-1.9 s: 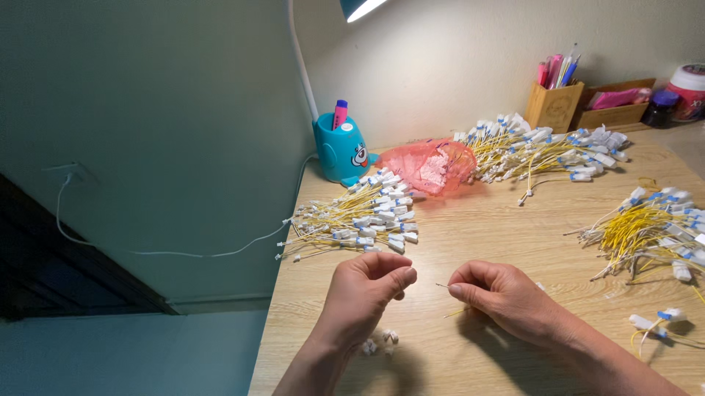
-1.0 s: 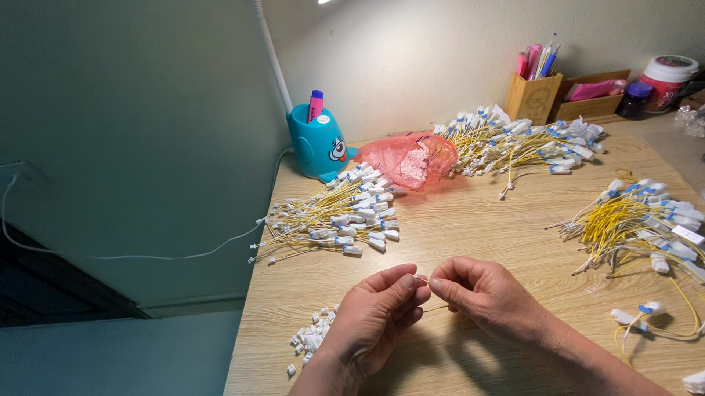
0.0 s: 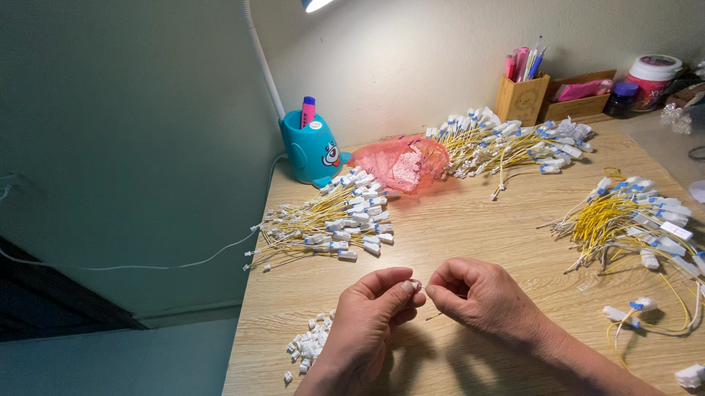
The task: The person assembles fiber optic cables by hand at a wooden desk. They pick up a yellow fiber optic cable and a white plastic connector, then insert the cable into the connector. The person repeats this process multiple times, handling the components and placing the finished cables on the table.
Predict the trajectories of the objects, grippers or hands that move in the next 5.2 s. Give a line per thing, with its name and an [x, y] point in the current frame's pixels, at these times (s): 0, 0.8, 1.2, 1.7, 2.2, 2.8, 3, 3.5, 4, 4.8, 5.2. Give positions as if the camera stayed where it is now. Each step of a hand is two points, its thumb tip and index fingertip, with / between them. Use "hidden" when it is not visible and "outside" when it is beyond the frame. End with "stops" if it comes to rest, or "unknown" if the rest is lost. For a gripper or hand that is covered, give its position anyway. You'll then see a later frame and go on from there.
yellow cable with white and blue plug: [469, 295] [466, 289] [449, 284] [451, 290] [457, 291] [460, 292] stops
small white plastic connector: [415, 285] [413, 279] [395, 274] [401, 278] [407, 281] [411, 279] [412, 280] [413, 280] [415, 281] stops
left hand: [414, 285]/[411, 274] [411, 279]/[408, 268] [392, 273]/[387, 266] [400, 277]/[393, 270] [404, 279]/[399, 272] [407, 280]/[400, 272] [407, 280]/[401, 271] [409, 280]/[403, 270] [412, 282]/[410, 273] stops
right hand: [432, 292]/[436, 298] [431, 288]/[424, 274] [436, 297]/[428, 301] [427, 298]/[422, 294] [418, 297]/[424, 298] [426, 289]/[436, 295] [428, 288]/[438, 295] [429, 288]/[437, 294] [432, 287]/[441, 294] [429, 292]/[440, 298] [427, 290]/[433, 296]

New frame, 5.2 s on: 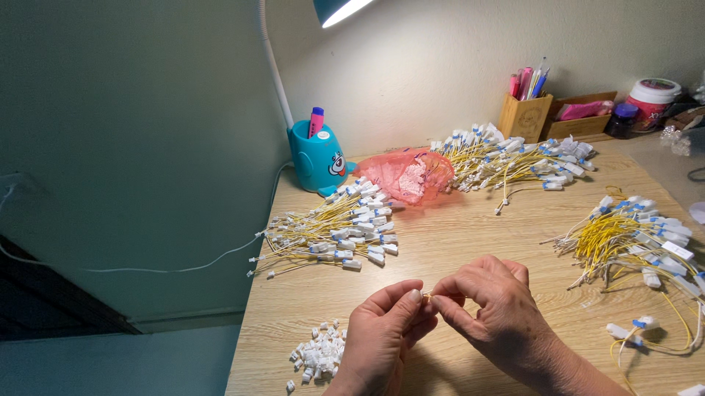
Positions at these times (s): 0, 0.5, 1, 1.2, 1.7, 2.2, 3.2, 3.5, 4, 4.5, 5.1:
yellow cable with white and blue plug: [468, 304] [470, 308] [467, 295] [444, 282] [432, 265] [434, 268] [403, 279] [337, 260] [331, 269] stops
small white plastic connector: [423, 295] [427, 299] [418, 290] [392, 276] [369, 269] [374, 275] [349, 281] [277, 264] [290, 273] stops
yellow cable with white and blue plug: [627, 338] [627, 338] [627, 338] [627, 338] [627, 338] [627, 338] [627, 338] [627, 338] [627, 338] [621, 342] [614, 346]
left hand: [419, 294]/[420, 285] [424, 302]/[423, 293] [417, 292]/[415, 282] [389, 278]/[388, 265] [364, 267]/[364, 255] [370, 273]/[365, 258] [350, 277]/[350, 261] [269, 263]/[272, 243] [334, 315]/[334, 301] [385, 337]/[385, 328] [438, 343]/[442, 335]
right hand: [432, 302]/[438, 308] [435, 304]/[439, 306] [430, 301]/[438, 298] [441, 305]/[440, 252] [483, 263]/[458, 251] [478, 277]/[469, 258] [447, 284]/[442, 272] [389, 266]/[386, 255] [385, 273]/[375, 245] [561, 343]/[547, 325] [683, 347]/[665, 323]

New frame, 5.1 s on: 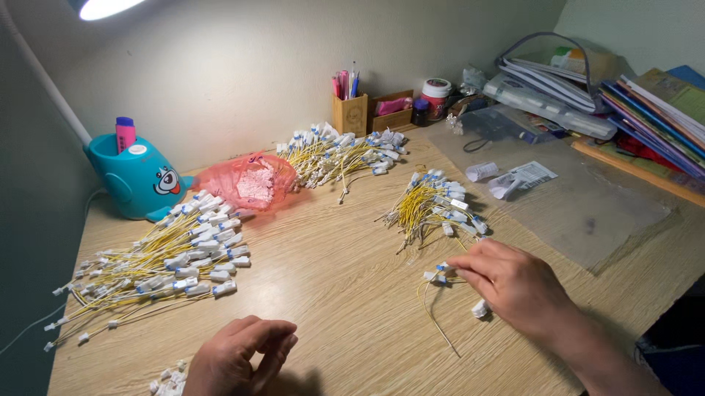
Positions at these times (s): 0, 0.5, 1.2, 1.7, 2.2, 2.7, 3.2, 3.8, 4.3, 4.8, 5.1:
yellow cable with white and blue plug: [426, 289] [391, 257] [275, 310] [285, 318] [277, 312] [286, 307] [290, 297] [287, 302] [292, 289] [288, 293] [286, 296]
left hand: [291, 341]/[294, 332] [305, 330]/[303, 305] [271, 309]/[283, 313] [272, 310]/[284, 318] [272, 304]/[278, 308] [274, 307]/[276, 317] [280, 307]/[284, 314] [279, 302]/[283, 298] [282, 305]/[283, 308] stops
right hand: [460, 274]/[449, 260] [429, 251]/[429, 251] [280, 301]/[271, 290] [294, 309]/[281, 306] [273, 312]/[271, 306] [277, 293]/[291, 304] [288, 271]/[290, 276] [281, 286]/[279, 289] [291, 256]/[298, 275] [279, 286]/[288, 296] [278, 289]/[289, 297]

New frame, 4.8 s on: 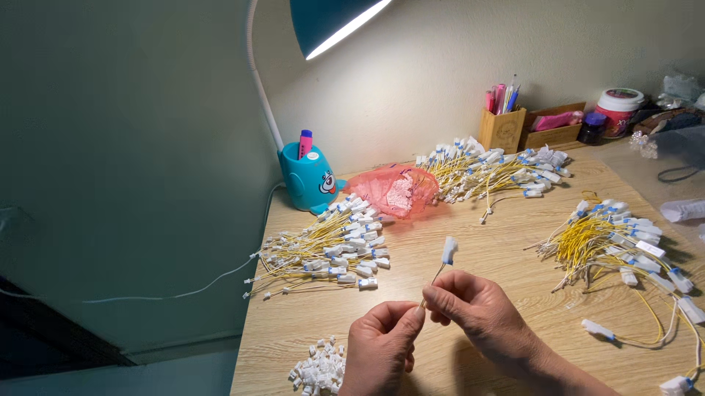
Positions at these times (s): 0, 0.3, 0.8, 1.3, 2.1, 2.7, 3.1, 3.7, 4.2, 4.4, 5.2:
yellow cable with white and blue plug: [425, 300] [422, 303] [421, 299] [444, 289] [437, 298] [459, 319] [467, 316] stops
small white plastic connector: hidden hidden hidden hidden hidden hidden hidden hidden hidden [383, 311] [408, 304]
left hand: [422, 308]/[424, 315] [421, 308]/[423, 312] [418, 308]/[419, 309] [428, 314]/[429, 315] [402, 316]/[395, 299] [410, 334]/[404, 308] [412, 338]/[410, 312] [367, 370]/[365, 353] [377, 363]/[376, 358] [389, 314]/[387, 311] [407, 305]/[404, 296]
right hand: [427, 293]/[433, 304] [424, 294]/[433, 305] [436, 276]/[435, 277] [468, 251]/[468, 258] [470, 276]/[468, 285] [417, 334]/[418, 332] [430, 311]/[428, 321] [429, 312]/[430, 322] [426, 315]/[426, 323] [425, 312]/[427, 322] [427, 306]/[430, 317]

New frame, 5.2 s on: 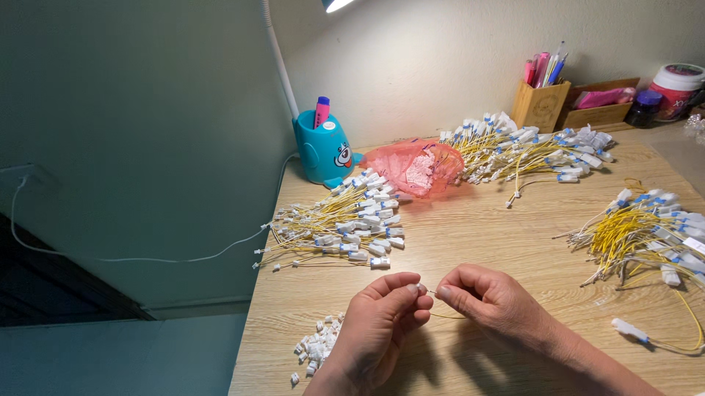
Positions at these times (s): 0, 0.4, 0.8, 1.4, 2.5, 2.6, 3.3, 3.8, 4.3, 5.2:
yellow cable with white and blue plug: [479, 305] [482, 305] [482, 305] [483, 304] [486, 308] [487, 308] [473, 294] [477, 288] stops
small white plastic connector: [421, 288] [426, 293] [425, 295] [426, 297] [432, 304] [432, 304] [423, 292] [424, 293] [427, 294] [429, 298]
left hand: [419, 289]/[417, 280] [423, 296]/[421, 285] [423, 296]/[424, 287] [425, 297]/[421, 284] [431, 302]/[427, 295] [430, 299]/[426, 292] [421, 288]/[410, 280] [420, 291]/[412, 278] [427, 293]/[417, 278] [428, 296]/[418, 281]
right hand: [441, 291]/[442, 302] [441, 293]/[444, 304] [445, 295]/[450, 303] [448, 299]/[454, 304] [444, 307]/[448, 311] [440, 305]/[447, 309] [433, 307]/[442, 319] [441, 297]/[444, 301] [443, 294]/[448, 304] [443, 298]/[451, 306]

